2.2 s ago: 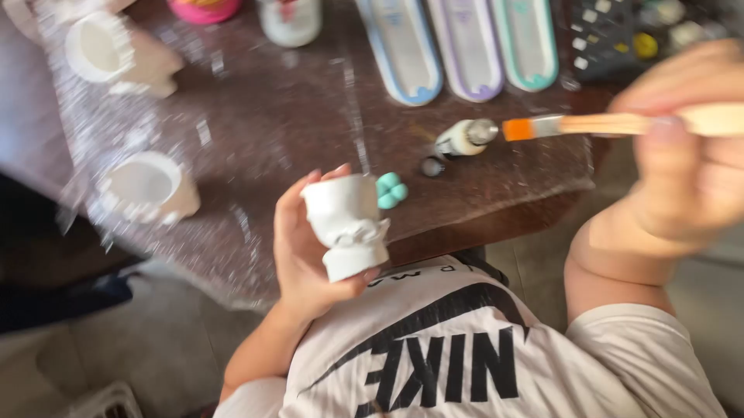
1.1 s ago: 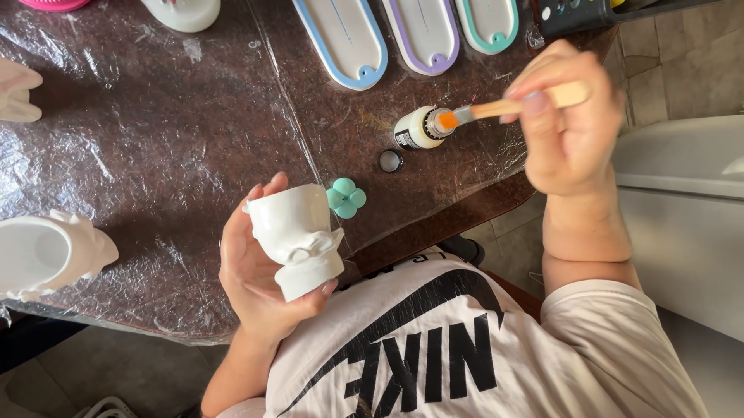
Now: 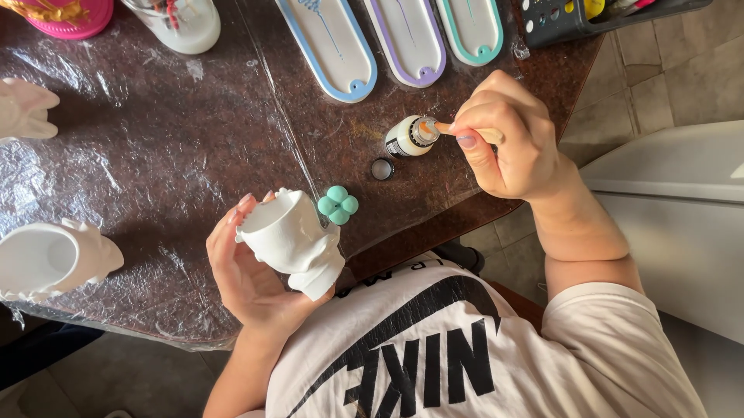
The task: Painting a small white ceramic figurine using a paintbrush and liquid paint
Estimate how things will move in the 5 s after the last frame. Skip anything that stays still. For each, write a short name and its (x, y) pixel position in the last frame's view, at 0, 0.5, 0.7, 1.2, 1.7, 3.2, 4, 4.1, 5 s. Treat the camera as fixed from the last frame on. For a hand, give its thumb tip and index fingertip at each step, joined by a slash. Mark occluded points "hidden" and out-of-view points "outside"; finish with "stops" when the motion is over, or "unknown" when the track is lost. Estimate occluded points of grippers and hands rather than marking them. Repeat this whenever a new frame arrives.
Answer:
white ceramic head figurine: (292, 243) (292, 243) (292, 241) (288, 243) (273, 227) (271, 225) (262, 227) (262, 226) (254, 224)
wooden paintbrush with orange bristles: (463, 131) (487, 115) (461, 121) (508, 91) (423, 243) (365, 284) (366, 298) (364, 292) (359, 296)
left hand: (335, 247)/(235, 219) (335, 248)/(236, 220) (337, 249)/(237, 219) (331, 243)/(225, 231) (323, 237)/(205, 234) (315, 249)/(232, 245) (313, 244)/(201, 232) (312, 242)/(201, 231) (304, 246)/(203, 231)
right hand: (465, 134)/(461, 126) (507, 100)/(493, 102) (468, 112)/(460, 111) (550, 62)/(528, 77) (477, 267)/(455, 238) (384, 316)/(380, 285) (382, 349)/(387, 318) (373, 341)/(378, 311) (372, 342)/(372, 311)

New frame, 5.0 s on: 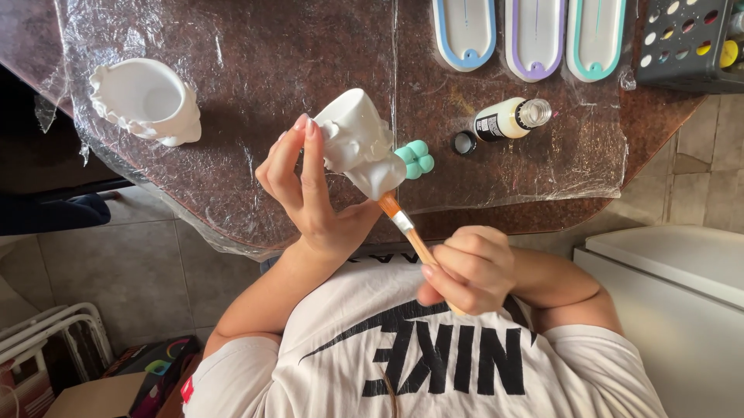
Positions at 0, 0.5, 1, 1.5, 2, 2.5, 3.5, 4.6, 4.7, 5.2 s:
white ceramic head figurine: (359, 142) (361, 144) (359, 142) (359, 142) (358, 141) (361, 142) (361, 142) (371, 149) (372, 149) (368, 165)
wooden paintbrush with orange bristles: (422, 251) (421, 237) (432, 250) (438, 234) (426, 244) (465, 240) (439, 239) (471, 224) (485, 234) (475, 227)
left hand: (395, 183)/(311, 129) (396, 173)/(305, 125) (397, 167)/(300, 126) (401, 173)/(301, 122) (396, 169)/(300, 121) (395, 178)/(302, 124) (397, 175)/(306, 126) (398, 199)/(314, 133) (400, 195)/(317, 135) (399, 206)/(311, 148)
right hand: (422, 298)/(431, 269) (423, 281)/(432, 257) (429, 293)/(442, 265) (444, 283)/(452, 256) (429, 289)/(436, 262) (474, 284)/(484, 264) (446, 286)/(447, 257) (499, 251)/(490, 229) (521, 265)/(505, 241) (517, 263)/(499, 233)

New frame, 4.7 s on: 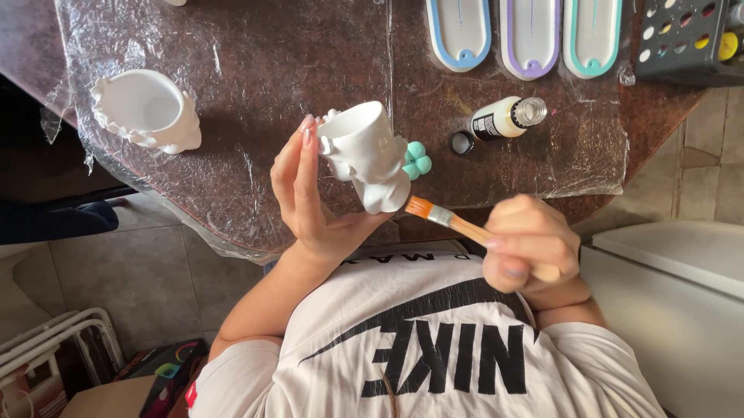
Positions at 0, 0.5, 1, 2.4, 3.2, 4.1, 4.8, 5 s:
white ceramic head figurine: (365, 154) (361, 170) (361, 171) (334, 174) (325, 182) (365, 182) (374, 169) (374, 168)
wooden paintbrush with orange bristles: (480, 236) (470, 229) (470, 253) (440, 242) (440, 239) (493, 211) (450, 256) (451, 271)
left hand: (395, 199)/(310, 141) (394, 210)/(304, 155) (405, 195)/(304, 152) (359, 234)/(303, 127) (346, 245)/(295, 136) (405, 210)/(309, 157) (404, 210)/(334, 170) (397, 214)/(338, 173)
right hand: (516, 267)/(500, 243) (512, 265)/(494, 234) (512, 292)/(491, 264) (478, 284)/(464, 250) (483, 259)/(463, 240) (517, 226)/(506, 208) (458, 292)/(465, 274) (460, 314)/(472, 298)

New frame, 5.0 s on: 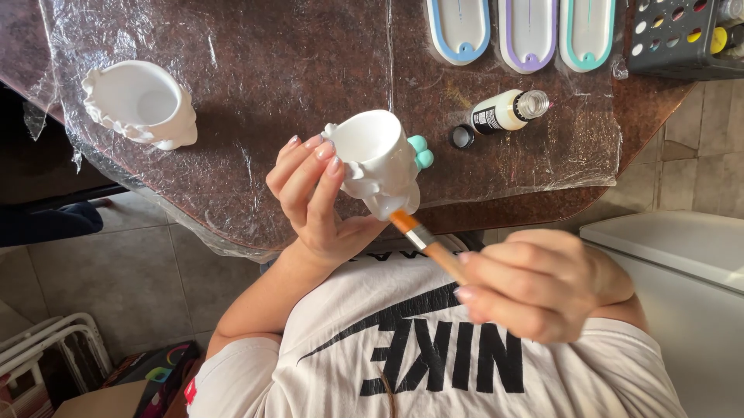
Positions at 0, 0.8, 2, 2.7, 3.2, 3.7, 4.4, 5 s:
white ceramic head figurine: (374, 163) (373, 161) (324, 171) (349, 147) (350, 159) (353, 160) (361, 167) (361, 169)
wooden paintbrush with orange bristles: (453, 267) (496, 215) (585, 169) (490, 223) (471, 251) (530, 198) (522, 200) (515, 213)
left hand: (397, 209)/(337, 168) (407, 198)/(333, 157) (271, 231)/(369, 116) (334, 210)/(359, 130) (352, 227)/(343, 133) (385, 209)/(317, 116) (398, 215)/(318, 119) (395, 217)/(322, 121)
right hand: (463, 310)/(475, 293) (535, 229)/(521, 221) (636, 184)/(620, 172) (535, 249)/(514, 218) (504, 279)/(490, 249) (585, 210)/(549, 188) (560, 206)/(533, 189) (558, 228)/(543, 196)

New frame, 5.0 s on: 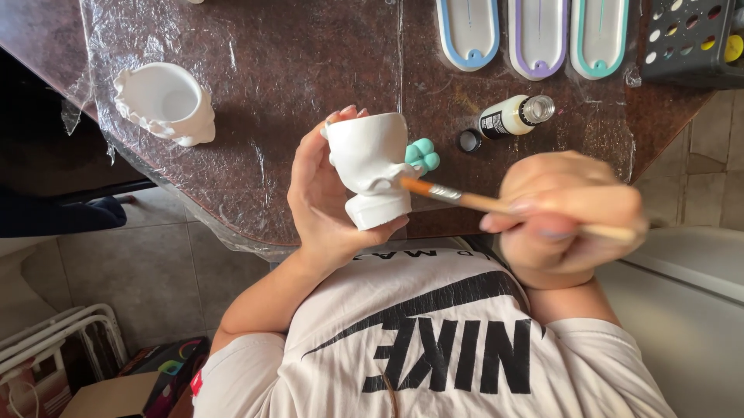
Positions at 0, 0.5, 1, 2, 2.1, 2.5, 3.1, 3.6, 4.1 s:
white ceramic head figurine: (371, 168) (368, 168) (368, 172) (348, 147) (349, 146) (349, 142) (349, 146) (353, 159) (353, 177)
wooden paintbrush with orange bristles: (515, 210) (474, 238) (500, 199) (448, 241) (454, 236) (409, 223) (453, 227) (441, 246) (538, 171)
left hand: (402, 216)/(335, 123) (405, 218)/(330, 125) (404, 213)/(327, 127) (313, 196)/(362, 125) (310, 191)/(362, 122) (312, 182)/(365, 129) (314, 193)/(361, 125) (346, 210)/(354, 155) (367, 243)/(322, 106)
right hand: (555, 223)/(544, 195) (491, 284)/(485, 249) (531, 206)/(503, 201) (474, 269)/(452, 247) (479, 269)/(457, 239) (422, 250)/(404, 233) (472, 258)/(451, 230) (450, 266)/(425, 247) (568, 214)/(561, 195)

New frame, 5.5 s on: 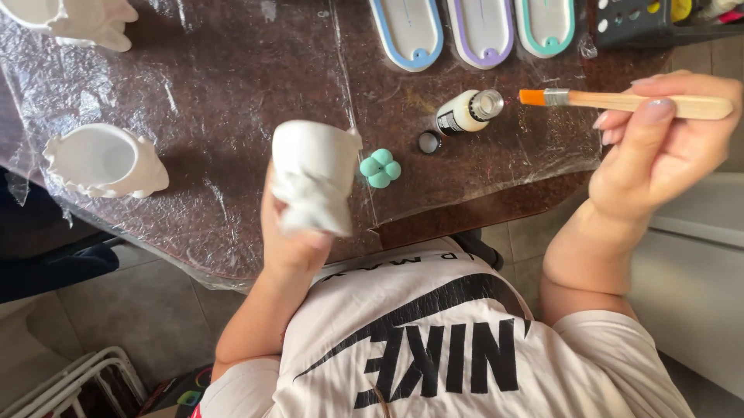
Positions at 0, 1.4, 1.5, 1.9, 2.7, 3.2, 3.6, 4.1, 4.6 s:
white ceramic head figurine: (315, 175) (327, 113) (338, 115) (369, 132) (405, 123) (404, 122) (401, 113) (375, 99) (375, 104)
wooden paintbrush with orange bristles: (624, 102) (612, 113) (568, 97) (438, 45) (507, 12) (486, 26) (567, 26) (587, 74) (562, 82)
left hand: (317, 247)/(292, 146) (342, 136)/(294, 83) (355, 145)/(342, 121) (355, 158)/(383, 156) (421, 162)/(367, 80) (407, 145)/(380, 84) (405, 157)/(362, 90) (374, 158)/(284, 75) (376, 164)/(290, 94)
right hand: (665, 102)/(648, 97) (623, 142)/(624, 120) (520, 167)/(533, 117) (369, 166)/(418, 100) (422, 188)/(496, 68) (411, 180)/(470, 79) (457, 206)/(563, 64) (623, 58)/(579, 67) (580, 66)/(549, 78)

